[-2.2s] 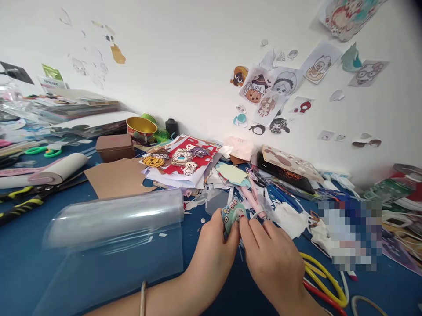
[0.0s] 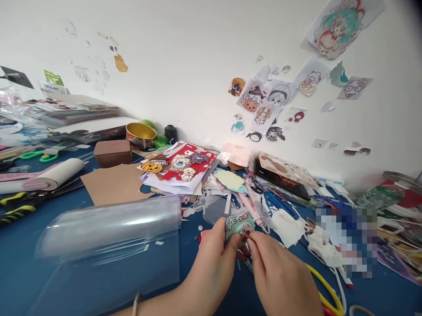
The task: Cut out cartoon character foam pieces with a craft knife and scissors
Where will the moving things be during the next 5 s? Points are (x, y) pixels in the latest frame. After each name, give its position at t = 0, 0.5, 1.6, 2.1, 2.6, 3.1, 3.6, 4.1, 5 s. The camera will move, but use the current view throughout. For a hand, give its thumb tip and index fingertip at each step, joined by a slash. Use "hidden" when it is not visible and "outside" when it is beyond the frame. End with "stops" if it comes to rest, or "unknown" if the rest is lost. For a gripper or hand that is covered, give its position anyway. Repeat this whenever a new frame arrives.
mint green cartoon foam piece: (240, 228) (221, 207) (250, 241) (239, 229) (253, 273) (245, 269) (245, 269) (246, 277) (246, 286)
black craft knife with clear end: hidden (268, 287) (268, 287) (250, 265) (309, 284) (292, 252) (271, 253) (346, 279) (274, 265)
thin yellow stick tool: hidden (307, 284) (276, 221) (285, 234) stops
left hand: (243, 230)/(244, 236) (226, 210)/(227, 211) (248, 240)/(244, 236) (234, 218)/(233, 230) (246, 255)/(247, 229) (247, 242)/(247, 244) (266, 266)/(255, 265) (237, 303)/(236, 259) outside/(239, 269)
right hand: (254, 241)/(249, 245) (273, 245)/(270, 240) (276, 222)/(275, 230) (259, 273)/(254, 270) (284, 241)/(273, 224) (273, 237)/(261, 235) (276, 247)/(265, 237) (298, 242)/(291, 237) (255, 261)/(272, 286)

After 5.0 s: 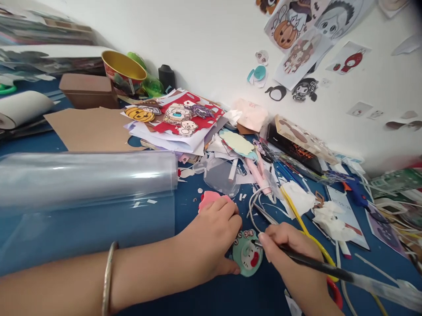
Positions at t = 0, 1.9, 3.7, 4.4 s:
mint green cartoon foam piece: (247, 254) (241, 251) (239, 257) (240, 258)
black craft knife with clear end: (336, 272) (286, 265) (284, 276) (286, 275)
left hand: (235, 279)/(237, 234) (238, 255)/(235, 240) (236, 273)/(241, 244) (237, 271)/(241, 244)
right hand: (261, 231)/(278, 257) (249, 232)/(261, 264) (248, 240)/(255, 263) (247, 243)/(259, 272)

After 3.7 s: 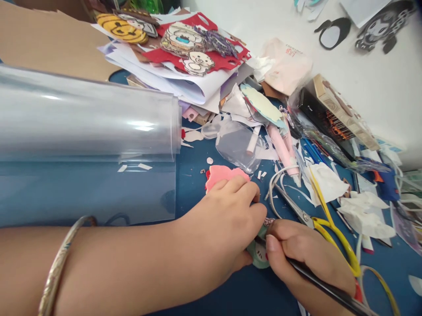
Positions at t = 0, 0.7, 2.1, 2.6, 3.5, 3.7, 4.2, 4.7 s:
mint green cartoon foam piece: (260, 250) (261, 251) (261, 252) (261, 252) (266, 236) (265, 247) (263, 249) (262, 250)
black craft knife with clear end: (340, 296) (341, 292) (343, 288) (341, 293) (367, 279) (359, 287) (351, 291) (345, 290)
left hand: (246, 258)/(254, 228) (247, 256)/(254, 227) (246, 254)/(254, 227) (246, 249)/(253, 227) (250, 260)/(258, 216) (247, 251)/(262, 225) stops
right hand: (269, 228)/(272, 252) (266, 230)/(276, 263) (268, 236)/(286, 274) (267, 233)/(278, 266) (287, 224)/(305, 263) (278, 225)/(291, 264) (272, 223)/(282, 260) (269, 227)/(281, 264)

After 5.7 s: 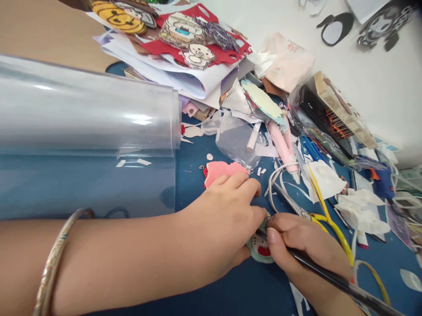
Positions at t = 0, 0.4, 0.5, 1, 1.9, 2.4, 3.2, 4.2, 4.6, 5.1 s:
mint green cartoon foam piece: (261, 245) (261, 245) (261, 245) (261, 245) (260, 245) (260, 245) (260, 246) (263, 241) (255, 231) (253, 239)
black craft knife with clear end: (340, 282) (339, 280) (338, 280) (339, 281) (336, 282) (337, 282) (339, 277) outside (420, 286) (413, 277)
left hand: (248, 244)/(258, 223) (247, 244)/(257, 223) (248, 244)/(257, 223) (248, 244)/(257, 224) (248, 244)/(259, 221) (248, 244)/(259, 222) (248, 246)/(260, 223) (248, 280)/(269, 215) (242, 267)/(262, 209) (235, 257)/(271, 208)
right hand: (268, 223)/(279, 259) (266, 224)/(284, 262) (268, 225)/(284, 264) (270, 224)/(282, 261) (266, 224)/(279, 263) (266, 227)/(282, 266) (268, 230)/(289, 267) (377, 205)/(367, 208) (332, 198)/(337, 191) (297, 215)/(306, 228)

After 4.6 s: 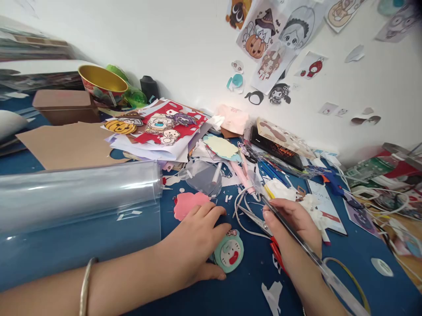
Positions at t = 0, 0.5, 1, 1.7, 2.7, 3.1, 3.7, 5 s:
mint green cartoon foam piece: (229, 251) (226, 258) (227, 260) (228, 261) (223, 258) (226, 254) (225, 253) (230, 246)
black craft knife with clear end: (313, 256) (307, 251) (295, 243) (297, 243) (309, 241) (301, 233) (297, 233) (299, 238)
left hand: (222, 287)/(233, 230) (215, 278)/(237, 228) (221, 294)/(233, 239) (221, 295)/(233, 240) (209, 292)/(235, 241) (215, 280)/(237, 239) (212, 269)/(237, 238) (209, 245)/(238, 223)
right hand: (264, 210)/(269, 204) (248, 228)/(255, 236) (245, 229)/(260, 251) (244, 230)/(260, 251) (258, 220)/(271, 243) (257, 218)/(271, 234) (253, 216)/(269, 231) (256, 210)/(261, 220)

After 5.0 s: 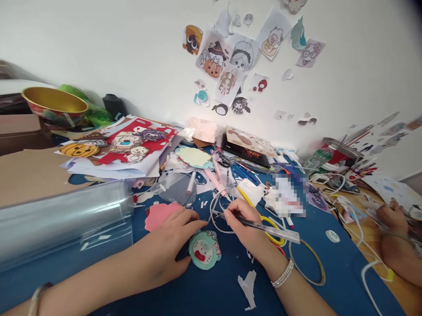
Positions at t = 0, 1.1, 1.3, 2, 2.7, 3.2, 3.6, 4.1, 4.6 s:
mint green cartoon foam piece: (204, 250) (210, 258) (210, 259) (210, 251) (209, 245) (210, 251) (210, 257) (210, 259) (211, 261)
black craft knife with clear end: (260, 227) (248, 244) (247, 252) (248, 249) (251, 258) (250, 256) (253, 254) (241, 256) (238, 255)
left hand: (184, 255)/(211, 227) (201, 286)/(206, 237) (201, 282)/(204, 241) (204, 285)/(204, 239) (201, 275)/(205, 236) (206, 284)/(211, 224) (204, 290)/(208, 237) (205, 287)/(208, 237) (205, 286)/(209, 240)
right hand: (226, 211)/(231, 219) (212, 231)/(226, 248) (211, 233)/(223, 250) (217, 229)/(229, 248) (215, 233)/(222, 253) (213, 235)/(221, 252) (214, 236)/(222, 256) (209, 240)/(218, 259) (208, 240)/(217, 259)

